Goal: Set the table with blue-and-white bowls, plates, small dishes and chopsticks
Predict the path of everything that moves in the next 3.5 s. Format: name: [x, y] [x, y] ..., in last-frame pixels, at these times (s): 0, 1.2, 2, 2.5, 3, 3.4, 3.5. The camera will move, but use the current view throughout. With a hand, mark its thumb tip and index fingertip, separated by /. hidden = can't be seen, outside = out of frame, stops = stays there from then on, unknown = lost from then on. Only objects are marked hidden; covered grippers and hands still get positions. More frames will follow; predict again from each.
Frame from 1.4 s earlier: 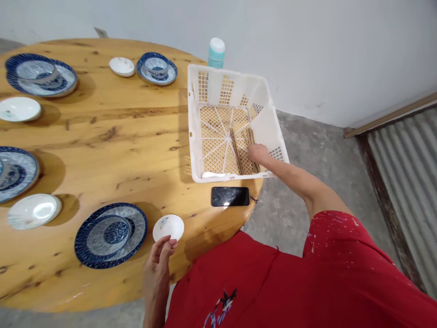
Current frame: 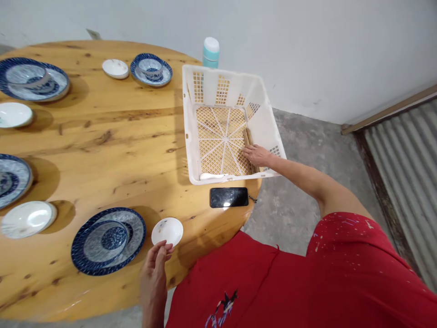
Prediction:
left hand: [164, 246]/[165, 243] [153, 296]/[159, 291] outside outside unknown
right hand: [249, 158]/[243, 155] [211, 233]/[200, 240] outside outside outside outside outside

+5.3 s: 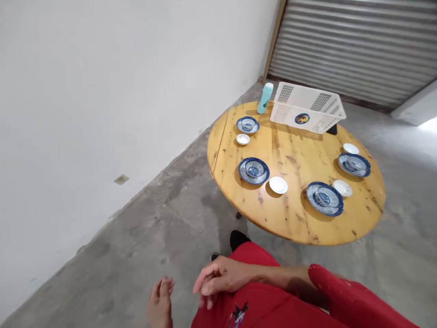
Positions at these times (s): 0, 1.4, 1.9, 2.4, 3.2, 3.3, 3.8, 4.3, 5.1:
small blue-and-white bowl: [248, 124] [248, 124] [248, 125] [253, 130] [255, 169] [254, 169] [254, 169] [251, 169] [239, 188]
small blue-and-white bowl: [253, 169] [253, 169] [253, 169] [253, 169] hidden hidden hidden [248, 170] [237, 187]
left hand: [167, 272]/[169, 273] [233, 119]/[232, 123] [242, 120]/[240, 124] [247, 124]/[243, 125] [253, 157]/[256, 158] [253, 158]/[257, 159] [253, 160]/[250, 163] [249, 161]/[251, 164] [239, 177]/[238, 181]
right hand: [204, 299]/[195, 299] [237, 143]/[235, 148] [230, 134]/[229, 138] [250, 143]/[251, 146] [260, 173]/[264, 178] [259, 174]/[265, 179] [258, 173]/[259, 177] [255, 175]/[257, 176] [241, 195]/[240, 196]

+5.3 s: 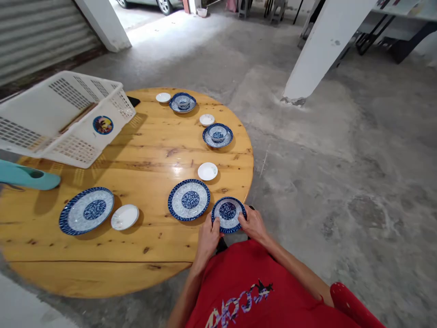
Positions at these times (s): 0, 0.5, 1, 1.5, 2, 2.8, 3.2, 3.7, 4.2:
small blue-and-white bowl: [228, 214] [287, 175] [279, 154] [235, 125] [217, 127] [216, 127] [216, 129] [231, 108] [241, 84]
small blue-and-white bowl: [228, 218] [281, 181] [274, 163] [235, 134] hidden hidden hidden hidden hidden
small blue-and-white bowl: [218, 135] [218, 135] [218, 135] [218, 135] hidden hidden [220, 136] [233, 114] [242, 90]
left hand: [219, 217]/[221, 217] [278, 175]/[277, 176] [272, 156]/[272, 160] [230, 131]/[229, 135] [212, 134]/[209, 135] [212, 134]/[204, 136] [212, 133]/[210, 137] [228, 112]/[223, 116] [239, 88]/[233, 92]
right hand: [242, 212]/[238, 212] [295, 175]/[288, 176] [285, 153]/[281, 158] [243, 121]/[243, 126] [224, 124]/[223, 127] unknown

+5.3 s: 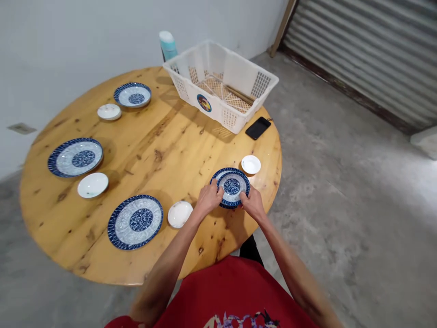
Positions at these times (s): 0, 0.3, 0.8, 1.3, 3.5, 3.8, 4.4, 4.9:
small blue-and-white bowl: [232, 187] [230, 183] [231, 182] [232, 180] [334, 158] [328, 137] [302, 64] [233, 60]
small blue-and-white bowl: hidden hidden hidden [229, 190] [319, 169] [313, 150] hidden hidden
left hand: [220, 187]/[219, 185] [218, 185]/[215, 181] [219, 184]/[214, 180] [223, 184]/[223, 179] [324, 163]/[307, 161] [317, 145]/[303, 144] [294, 74]/[284, 79] [230, 72]/[230, 75]
right hand: [242, 193]/[240, 193] [240, 188]/[240, 178] unknown

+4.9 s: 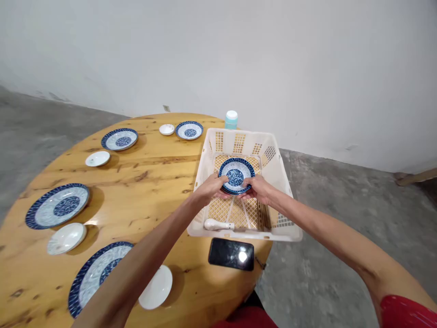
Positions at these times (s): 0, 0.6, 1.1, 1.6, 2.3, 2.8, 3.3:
small blue-and-white bowl: [236, 175] [228, 152] [227, 151] [225, 151] [225, 150] [224, 149] [224, 146]
left hand: [230, 180]/[232, 182] [225, 157]/[226, 157] [224, 155]/[224, 156] [221, 154]/[222, 155] [223, 153]/[223, 154] [221, 152]/[221, 154] [219, 157]/[220, 159]
right hand: [242, 187]/[239, 185] [233, 161]/[230, 158] [230, 159]/[228, 158] [228, 158]/[226, 157] [226, 157]/[226, 156] [224, 155]/[224, 156] [238, 159]/[239, 159]

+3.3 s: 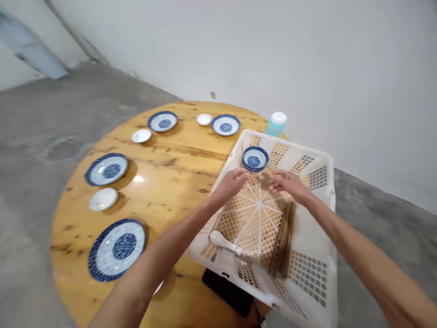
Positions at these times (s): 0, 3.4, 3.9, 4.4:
left hand: [245, 172]/[246, 173] outside unknown
right hand: [268, 177]/[269, 176] outside [13, 157]/[29, 160] [60, 112]/[73, 115]

